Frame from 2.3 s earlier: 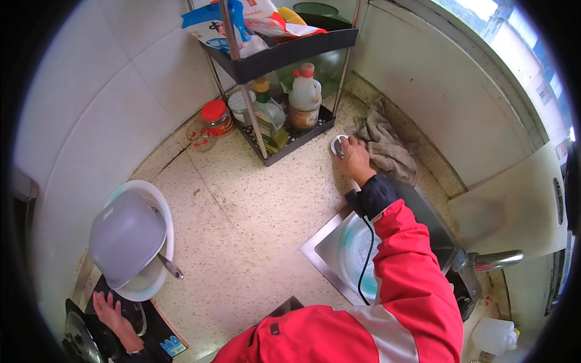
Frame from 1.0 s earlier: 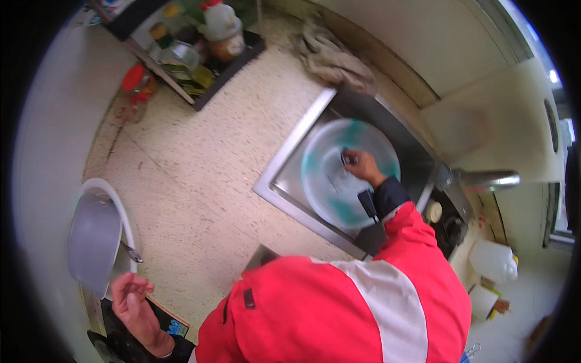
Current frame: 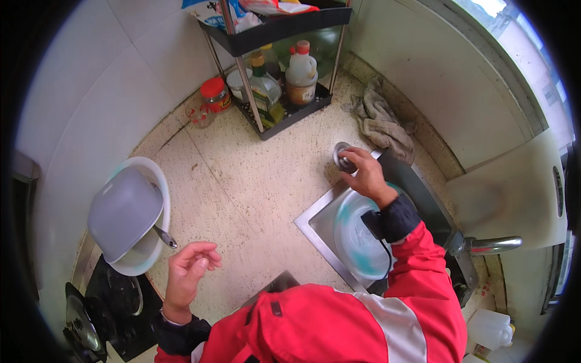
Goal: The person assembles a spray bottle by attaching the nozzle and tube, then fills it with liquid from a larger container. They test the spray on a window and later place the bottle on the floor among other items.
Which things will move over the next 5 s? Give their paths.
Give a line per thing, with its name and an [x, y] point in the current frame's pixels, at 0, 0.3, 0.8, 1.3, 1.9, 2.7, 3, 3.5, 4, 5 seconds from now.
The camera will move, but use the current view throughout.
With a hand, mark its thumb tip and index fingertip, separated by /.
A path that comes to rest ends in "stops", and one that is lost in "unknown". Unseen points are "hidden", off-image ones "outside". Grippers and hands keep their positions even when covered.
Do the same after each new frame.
round metal sink strainer lid: [345, 156] [343, 142] [348, 140] stops
grey cleaning rag: [383, 123] [383, 123] [374, 116] [301, 177] [246, 237] [216, 177] [249, 235] [404, 105] [361, 82] [395, 120]
left hand: [206, 261]/[214, 247] [208, 261]/[214, 250] [213, 267]/[218, 258] [217, 267]/[224, 260] [204, 282]/[210, 275] [206, 287]/[210, 281] [207, 287]/[211, 281] [240, 268]/[247, 262] [238, 257]/[240, 250] [239, 259]/[243, 251]
right hand: [346, 173]/[342, 157] [346, 155]/[340, 143] [384, 129]/[385, 109] [340, 167]/[320, 154] [257, 259]/[236, 251] [221, 209]/[206, 194] [262, 264]/[244, 246] [402, 117]/[396, 93] [346, 93]/[342, 85] [399, 134]/[390, 119]

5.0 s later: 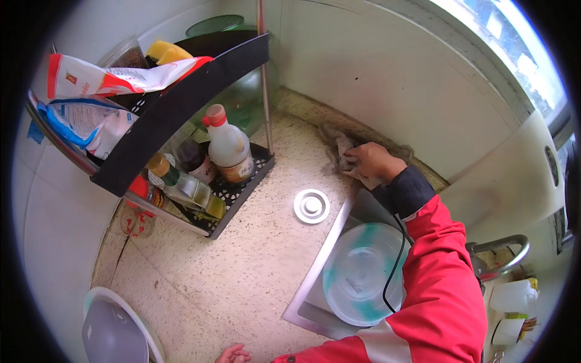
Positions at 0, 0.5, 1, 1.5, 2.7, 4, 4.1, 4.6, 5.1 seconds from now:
grey cleaning rag: [356, 156] [342, 112] [354, 133] [342, 163] stops
left hand: [242, 356]/[243, 346] [241, 355]/[240, 343] [241, 352]/[240, 339] [237, 352]/[237, 340] [241, 353]/[238, 338] [237, 323]/[233, 310] [236, 323]/[232, 311] [342, 359]/[342, 350] [366, 345]/[367, 332]
right hand: [364, 169]/[349, 153] [357, 119]/[345, 105] [362, 143]/[356, 130] [386, 120]/[389, 100] [347, 178]/[347, 160] [348, 362]/[345, 357] outside/[359, 360] [380, 362]/[376, 358] [389, 349]/[390, 344]

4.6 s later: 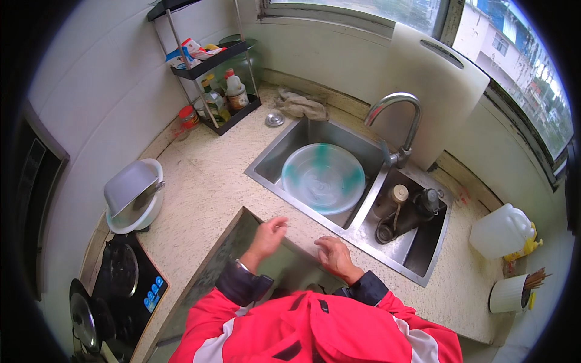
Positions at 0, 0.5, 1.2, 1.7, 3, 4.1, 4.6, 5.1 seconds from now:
left hand: [284, 229]/[286, 221] [300, 208]/[302, 198] [280, 264]/[282, 263] outside outside unknown
right hand: [323, 250]/[318, 243] [333, 239]/[330, 227] [339, 243]/[338, 227] [339, 238]/[337, 224] [263, 360]/[262, 356] outside outside outside

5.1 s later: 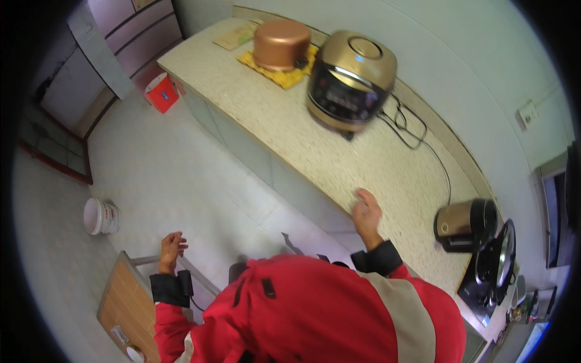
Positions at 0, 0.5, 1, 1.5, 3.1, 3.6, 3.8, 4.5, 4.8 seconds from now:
brown paper tea pouch: [236, 35] [236, 35] [236, 35] [238, 33] [213, 18] [220, 12] [223, 4] [238, 2] [238, 3]
left hand: [179, 233]/[182, 234] [148, 190]/[152, 191] [143, 143]/[146, 143] [124, 108]/[127, 109] [210, 25]/[216, 27] [215, 18]/[220, 21] [218, 12]/[223, 14] [234, 10]/[238, 12] [233, 13]/[237, 14]
right hand: [359, 203]/[358, 193] [252, 161]/[248, 155] [214, 92]/[215, 87] [237, 54]/[239, 50] [240, 25]/[247, 30] [244, 37]/[247, 39] [246, 37]/[249, 39] [250, 40]/[254, 36] [230, 48]/[234, 42]

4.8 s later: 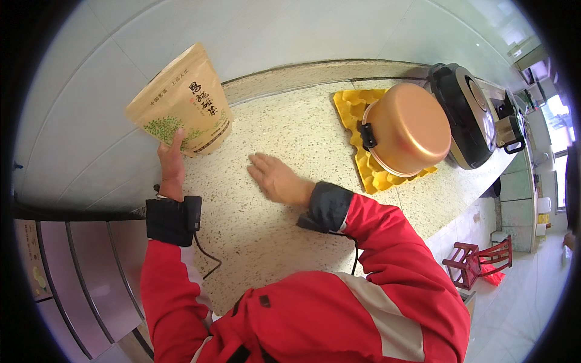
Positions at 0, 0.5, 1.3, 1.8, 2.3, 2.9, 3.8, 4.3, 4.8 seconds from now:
copper-colored inner pot: [407, 130] [407, 130] [407, 130] [397, 126] [339, 158] [305, 164] stops
yellow egg tray: [379, 145] [379, 145] [379, 145] [367, 155] [329, 167] [306, 173] [292, 184] stops
left hand: [178, 129]/[178, 122] [164, 169]/[160, 162] [290, 184]/[289, 175] [333, 130]/[329, 134] [260, 179]/[256, 172] [232, 193]/[227, 186] [184, 268]/[178, 252] [166, 356]/[164, 349] outside
right hand: [262, 180]/[251, 165] [284, 236]/[273, 230] [422, 200]/[424, 188] [415, 144]/[416, 137] [366, 178]/[371, 159] [342, 180]/[345, 158] [388, 222]/[382, 215] [309, 275]/[309, 272] [269, 280]/[259, 276]

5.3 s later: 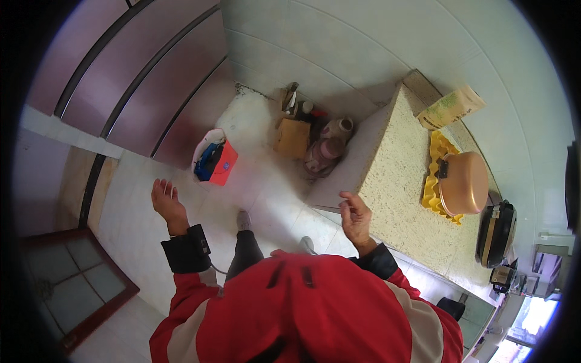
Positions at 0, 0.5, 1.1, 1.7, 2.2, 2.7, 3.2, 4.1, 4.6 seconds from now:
white spray bottle: [290, 103] [290, 103] [290, 103] [294, 104] [293, 103] [291, 95] [292, 88] [299, 68] [326, 69]
left hand: [156, 184]/[158, 180] [220, 157]/[223, 156] [252, 162]/[256, 165] [243, 169]/[249, 170] [244, 166]/[249, 168] [245, 165]/[251, 167] [247, 165]/[253, 168] [262, 77]/[274, 78] [290, 81]/[307, 90]
right hand: [343, 204]/[342, 195] [255, 150]/[255, 146] [288, 130]/[289, 129] [293, 111]/[299, 113] [294, 109]/[299, 112] [296, 103]/[300, 106] [300, 96]/[304, 99] [332, 61]/[332, 64] [311, 82]/[325, 59]

